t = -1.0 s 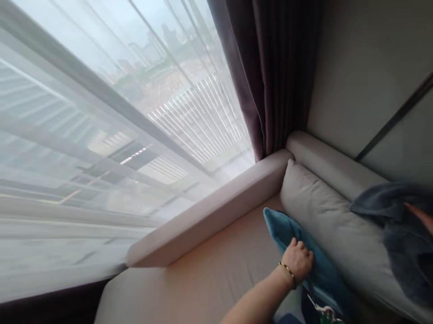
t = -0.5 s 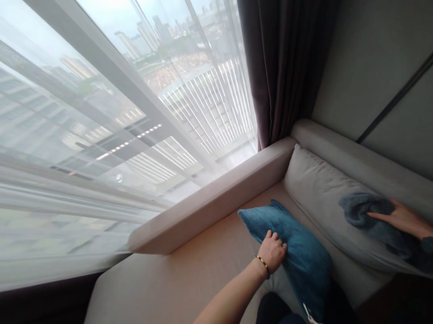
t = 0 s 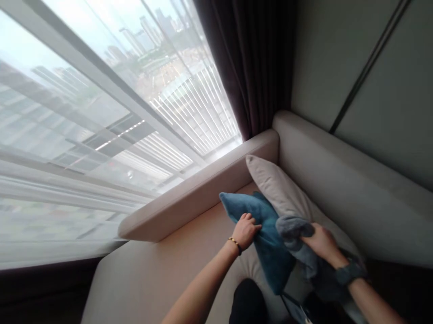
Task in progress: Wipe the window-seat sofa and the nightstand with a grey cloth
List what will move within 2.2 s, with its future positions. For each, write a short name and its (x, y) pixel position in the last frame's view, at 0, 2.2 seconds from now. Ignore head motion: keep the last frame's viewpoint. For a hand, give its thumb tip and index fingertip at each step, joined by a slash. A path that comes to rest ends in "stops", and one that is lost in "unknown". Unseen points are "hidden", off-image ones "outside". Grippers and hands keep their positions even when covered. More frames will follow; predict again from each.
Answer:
grey cloth: (301, 245) (229, 215)
teal cushion: (264, 236) (251, 220)
left hand: (260, 232)/(261, 234) (227, 218)/(228, 217)
right hand: (303, 233)/(306, 232) (218, 188)/(210, 170)

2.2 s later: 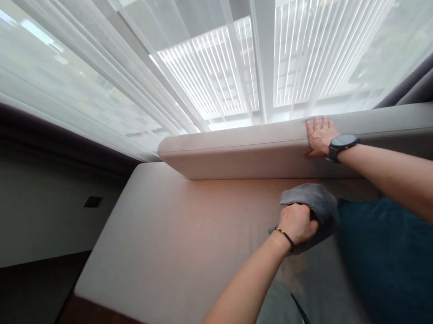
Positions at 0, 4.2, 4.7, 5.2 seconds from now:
grey cloth: (313, 207) hidden outside outside
teal cushion: (389, 257) hidden hidden outside

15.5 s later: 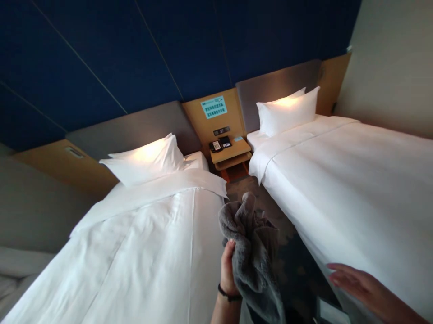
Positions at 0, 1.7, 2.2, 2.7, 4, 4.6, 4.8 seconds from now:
grey cloth: (254, 252) (212, 135) (205, 144) (212, 151) (216, 149) stops
black and white telephone: (215, 146) (215, 146) (215, 146) (215, 146) (210, 146) (208, 139) (208, 139)
left hand: (236, 239)/(243, 240) (214, 136)/(215, 133) (208, 145)/(210, 143) (216, 152)/(218, 151) (208, 147)/(205, 147) (221, 152)/(223, 151) (219, 150)/(220, 149)
right hand: (337, 282)/(327, 273) (217, 136)/(217, 139) unknown

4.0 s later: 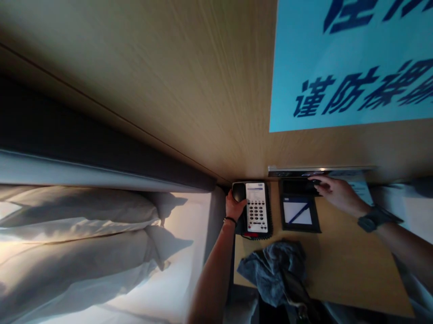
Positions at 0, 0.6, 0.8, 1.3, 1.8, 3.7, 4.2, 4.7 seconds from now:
grey cloth: (274, 268) (269, 266) (276, 260) (330, 217) (285, 189) (281, 202) (298, 190) (326, 171)
black remote control: (302, 186) (306, 186) (319, 183) (326, 208) (334, 237) (322, 206) hidden hidden
left hand: (245, 200)/(234, 189) (292, 285)/(296, 263) (286, 269)/(289, 246) (331, 235)/(346, 211) (301, 206)/(309, 181) (311, 202)/(303, 194) unknown
right hand: (315, 186)/(308, 180) (309, 189)/(311, 187) (323, 185)/(328, 189) (355, 223)/(350, 222) (350, 236)/(342, 234) (317, 193)/(318, 191) (316, 193)/(319, 193) (324, 193)/(328, 193)

